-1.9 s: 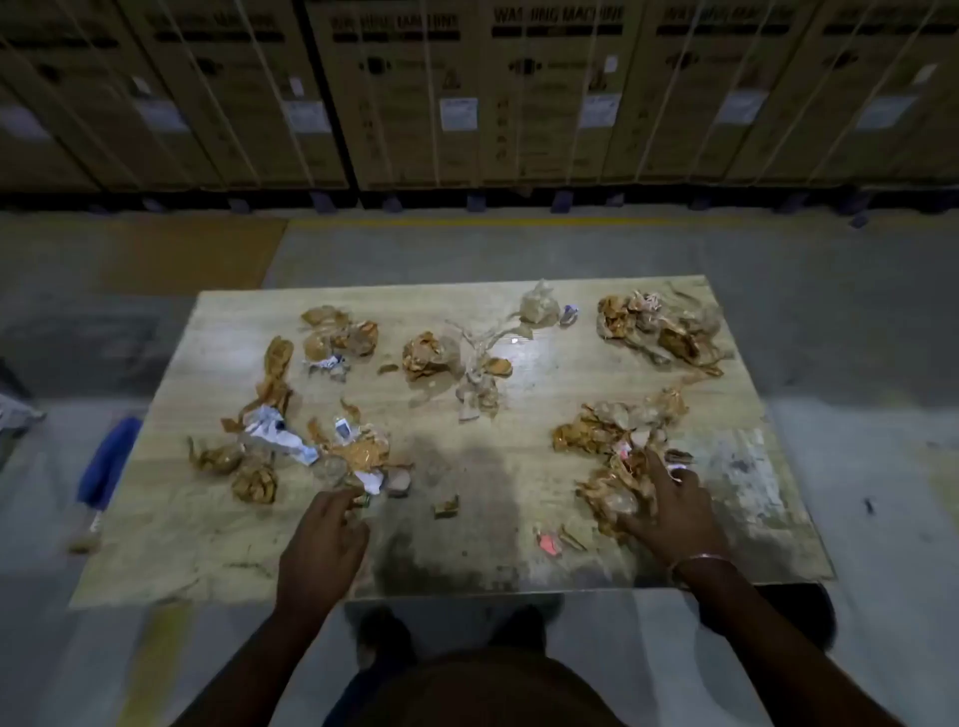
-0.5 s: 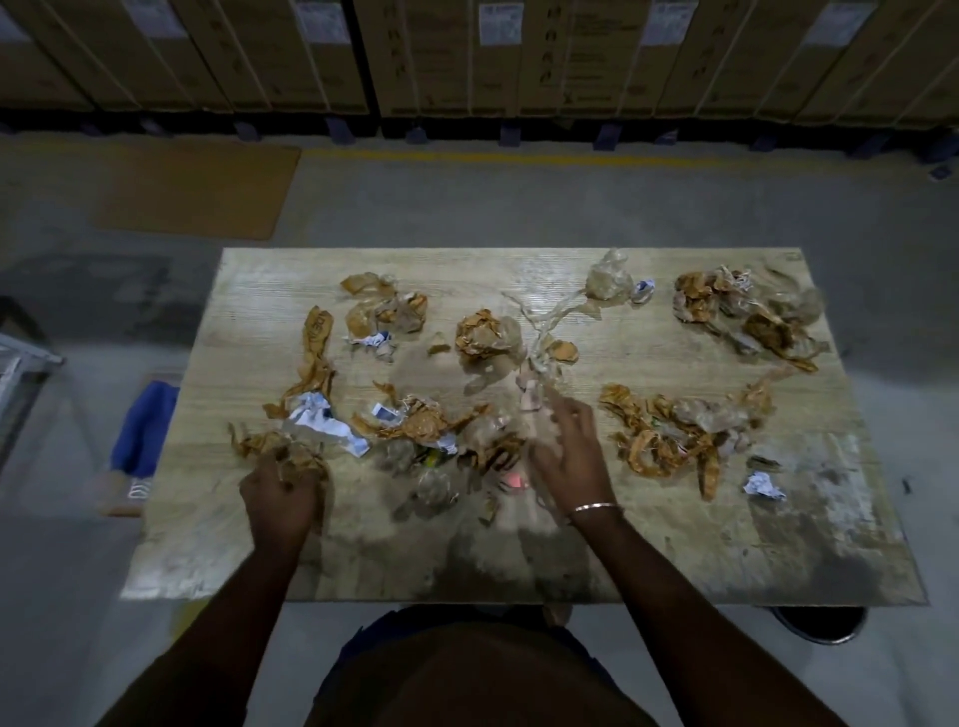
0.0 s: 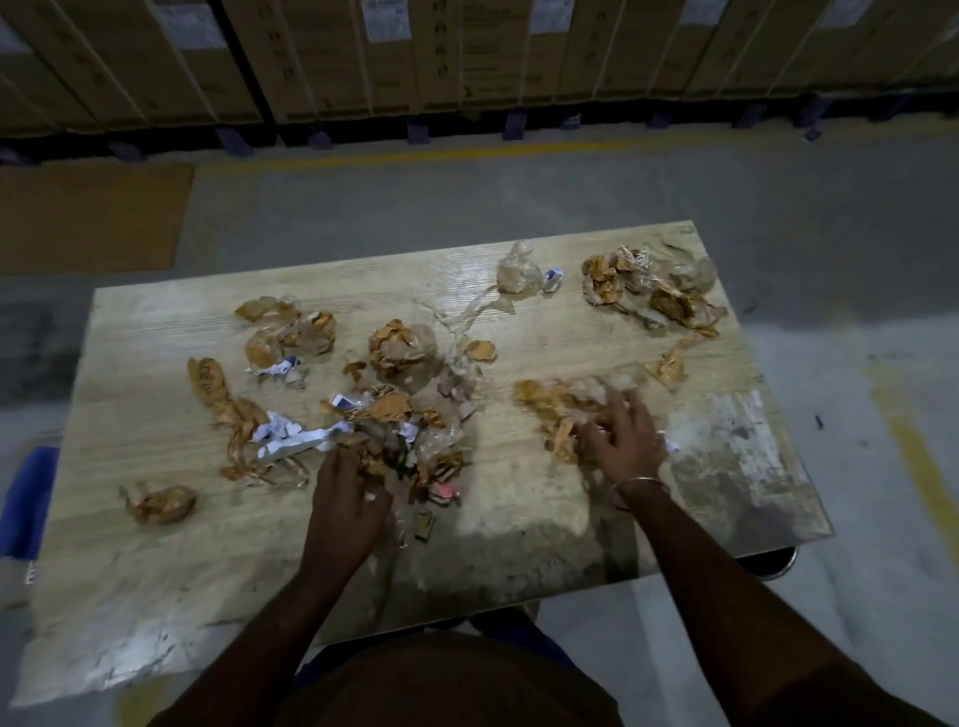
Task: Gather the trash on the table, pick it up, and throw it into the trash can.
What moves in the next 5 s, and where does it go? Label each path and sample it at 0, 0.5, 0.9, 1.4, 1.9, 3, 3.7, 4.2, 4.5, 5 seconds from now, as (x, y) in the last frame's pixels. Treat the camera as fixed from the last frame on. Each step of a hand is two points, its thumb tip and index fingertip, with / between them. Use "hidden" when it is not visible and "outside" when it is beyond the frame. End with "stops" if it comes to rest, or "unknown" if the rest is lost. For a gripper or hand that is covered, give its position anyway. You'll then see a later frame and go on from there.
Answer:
bunch of crumpled brown tape and white paper: (322, 430) (337, 429) (337, 429) (337, 429) (337, 429) (319, 427) (349, 431) (340, 445) (357, 423) (377, 382)
bunch of crumpled brown tape and clear plastic: (587, 412) (506, 400) (506, 400) (506, 400) (506, 400) (506, 400) (499, 397) (518, 401) (512, 393) (519, 389)
left hand: (383, 493)/(353, 450) (431, 481)/(385, 450) (483, 511)/(439, 473) (469, 512)/(437, 469) (447, 516)/(411, 476) (268, 447)/(238, 430) (321, 381)/(327, 354) (263, 504)/(227, 468) (349, 481)/(327, 450) (409, 410)/(381, 368)
right hand: (582, 421)/(607, 390) (649, 336)/(655, 308) (623, 291)/(623, 273) (633, 344)/(633, 324) (467, 277)/(466, 244) (372, 443)/(375, 418) (429, 443)/(449, 412) (415, 471)/(461, 438) (374, 469)/(401, 454) (434, 402)/(463, 385)

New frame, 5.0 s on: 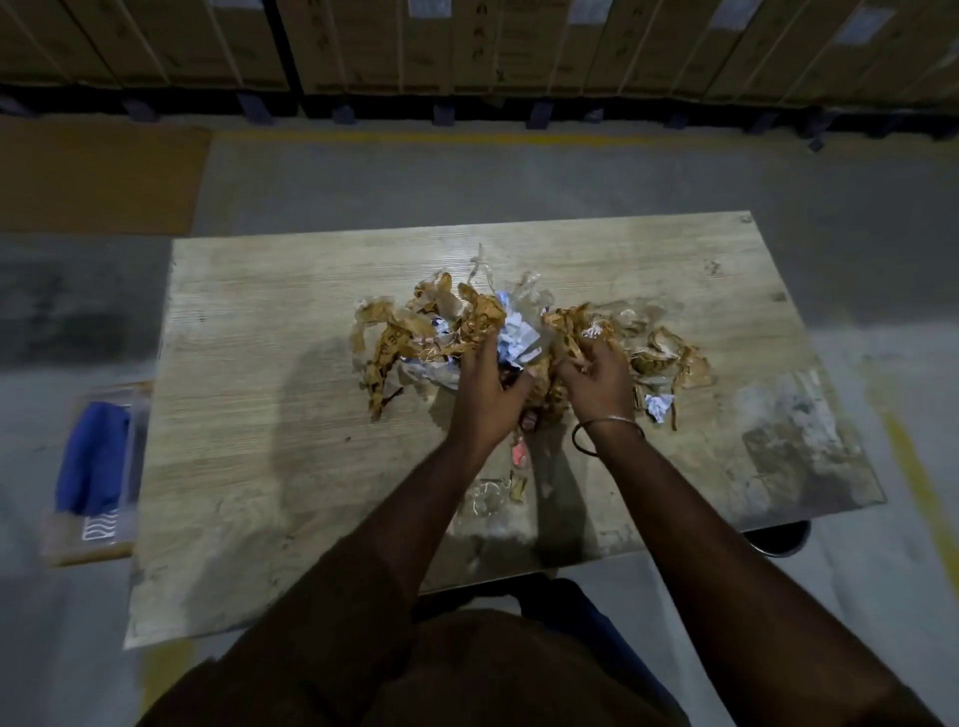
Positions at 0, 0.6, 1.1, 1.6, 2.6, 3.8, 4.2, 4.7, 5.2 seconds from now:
bunch of crumpled brown tape and white paper: (487, 342) (488, 344) (503, 358) (484, 355) (505, 354) (479, 339) (492, 324) (474, 354) (454, 350)
bunch of crumpled brown tape and clear plastic: (614, 357) (600, 362) (569, 370) (575, 378) (497, 397) stops
left hand: (532, 366)/(497, 328) (517, 510)/(464, 450) (513, 446)/(484, 403) (398, 310)/(370, 308) (497, 302)/(483, 311) (467, 328)/(481, 328) (458, 307)/(489, 302) (450, 297)/(501, 303) (440, 341)/(444, 331)
right hand: (549, 362)/(568, 349) (665, 366)/(681, 336) (601, 398)/(610, 347) (616, 306)/(629, 288) (524, 305)/(495, 304) (491, 302)/(479, 288) (521, 290)/(507, 295) (493, 316)/(476, 319) (458, 328)/(440, 314)

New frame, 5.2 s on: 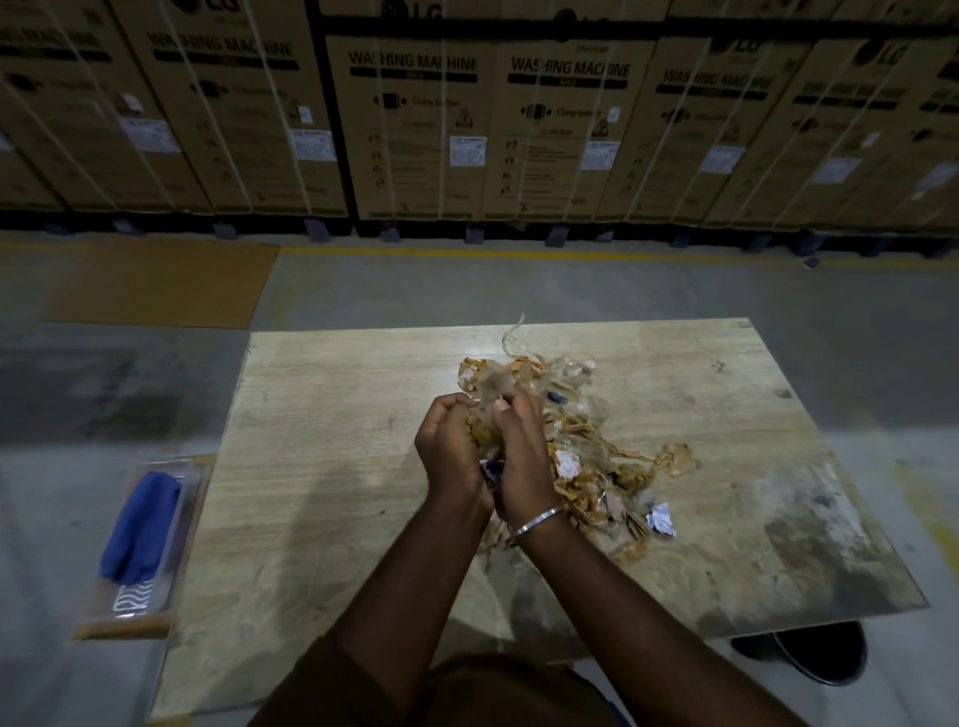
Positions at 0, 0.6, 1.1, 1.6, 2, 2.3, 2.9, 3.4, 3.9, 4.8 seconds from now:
bunch of crumpled brown tape and white paper: (485, 427) (602, 458) (775, 556) (831, 600) (891, 645) (843, 635) (780, 620) stops
left hand: (477, 416)/(482, 407) (645, 432)/(687, 445) (920, 572)/outside outside/(950, 597) outside outside/(957, 603) (870, 582)/(881, 594) outside outside (810, 569)/(817, 570)
right hand: (495, 403)/(480, 392) (681, 428)/(671, 435) outside/(929, 542) outside outside outside/(936, 609) (868, 609)/(850, 614) outside outside (764, 549)/(758, 545)

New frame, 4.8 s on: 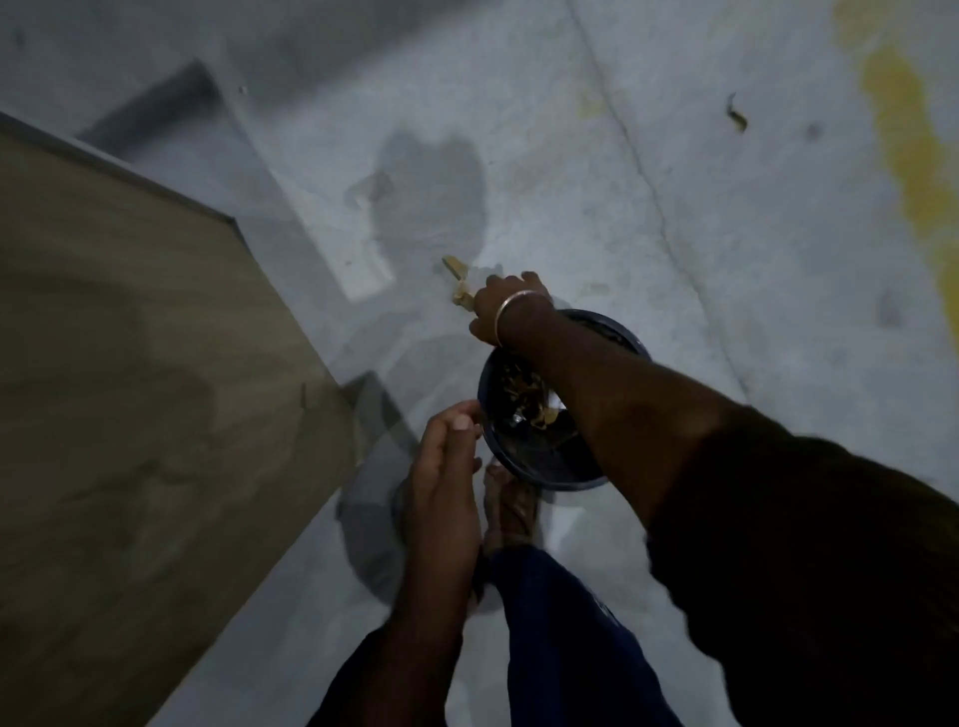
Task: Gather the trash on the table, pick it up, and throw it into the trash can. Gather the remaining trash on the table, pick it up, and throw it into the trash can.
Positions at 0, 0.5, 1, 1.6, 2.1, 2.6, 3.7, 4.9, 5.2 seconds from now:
strip of yellowish-brown tape: (460, 283) (470, 255) (478, 233) (466, 233) (553, 412) hidden hidden hidden hidden
left hand: (455, 417)/(482, 401) (396, 392)/(420, 372) (411, 409)/(427, 400) (426, 414)/(431, 409) (512, 482)/(506, 469) unknown

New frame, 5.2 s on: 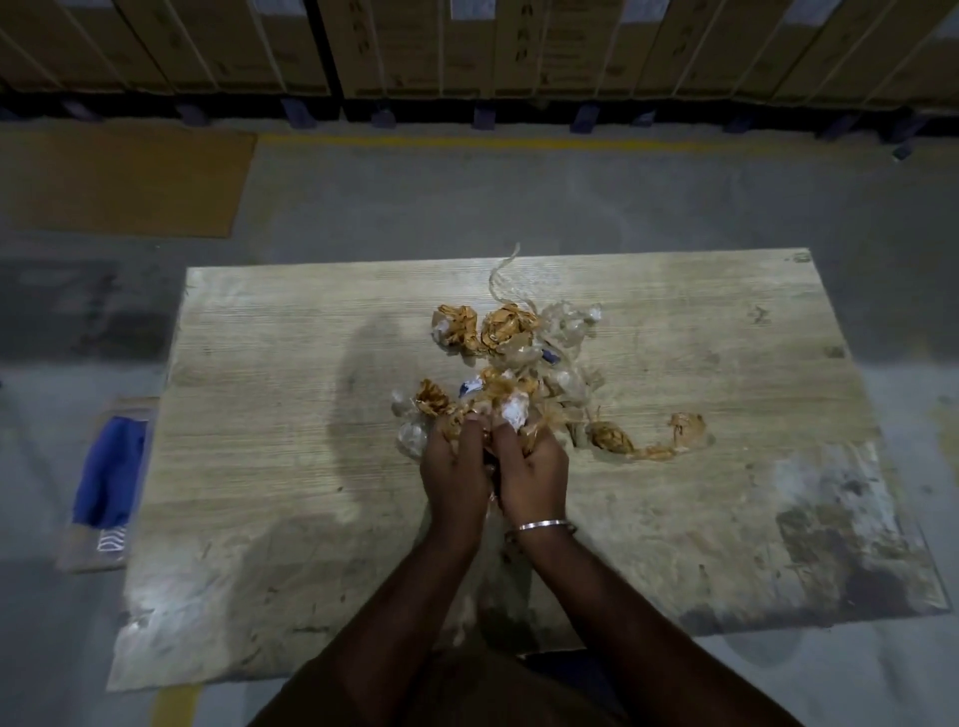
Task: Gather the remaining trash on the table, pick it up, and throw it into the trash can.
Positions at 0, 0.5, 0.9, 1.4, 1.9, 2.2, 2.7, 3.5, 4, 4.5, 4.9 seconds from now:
bunch of crumpled brown tape and clear plastic: (493, 417) (470, 417) (466, 426) (481, 420) (510, 438) (599, 451) (881, 598) outside (846, 619) (779, 579) (796, 569)
left hand: (476, 413)/(480, 415) (449, 419)/(400, 385) (440, 401)/(426, 409) (467, 390)/(492, 396) (510, 433)/(518, 429) (622, 457)/(619, 457) outside/(958, 626) outside outside/(914, 632) (850, 562)/(871, 592) (859, 557)/(838, 566)
right hand: (500, 418)/(499, 421) (462, 424)/(473, 374) (458, 425)/(462, 414) (493, 408)/(480, 389) (531, 453)/(534, 420) (655, 491)/(661, 465) outside outside outside/(929, 632) (858, 580)/(836, 585) (889, 560)/(864, 580)

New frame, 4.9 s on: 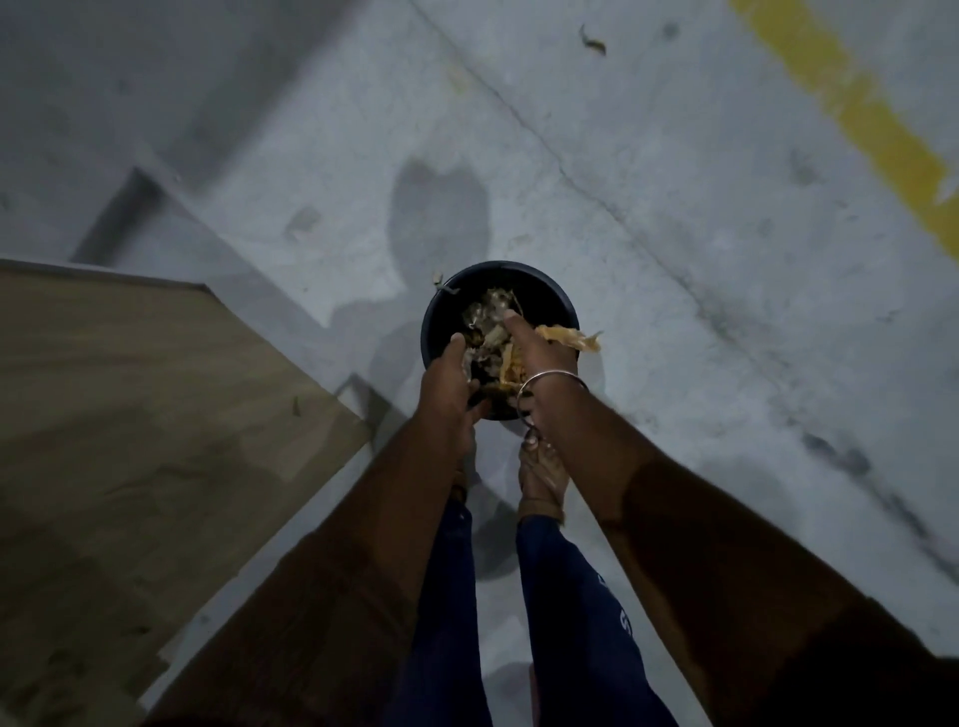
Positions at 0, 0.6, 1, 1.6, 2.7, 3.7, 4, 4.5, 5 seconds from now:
left hand: (463, 335)/(473, 353) (324, 585)/(365, 530) unknown
right hand: (499, 306)/(530, 330) (489, 462)/(467, 442) unknown

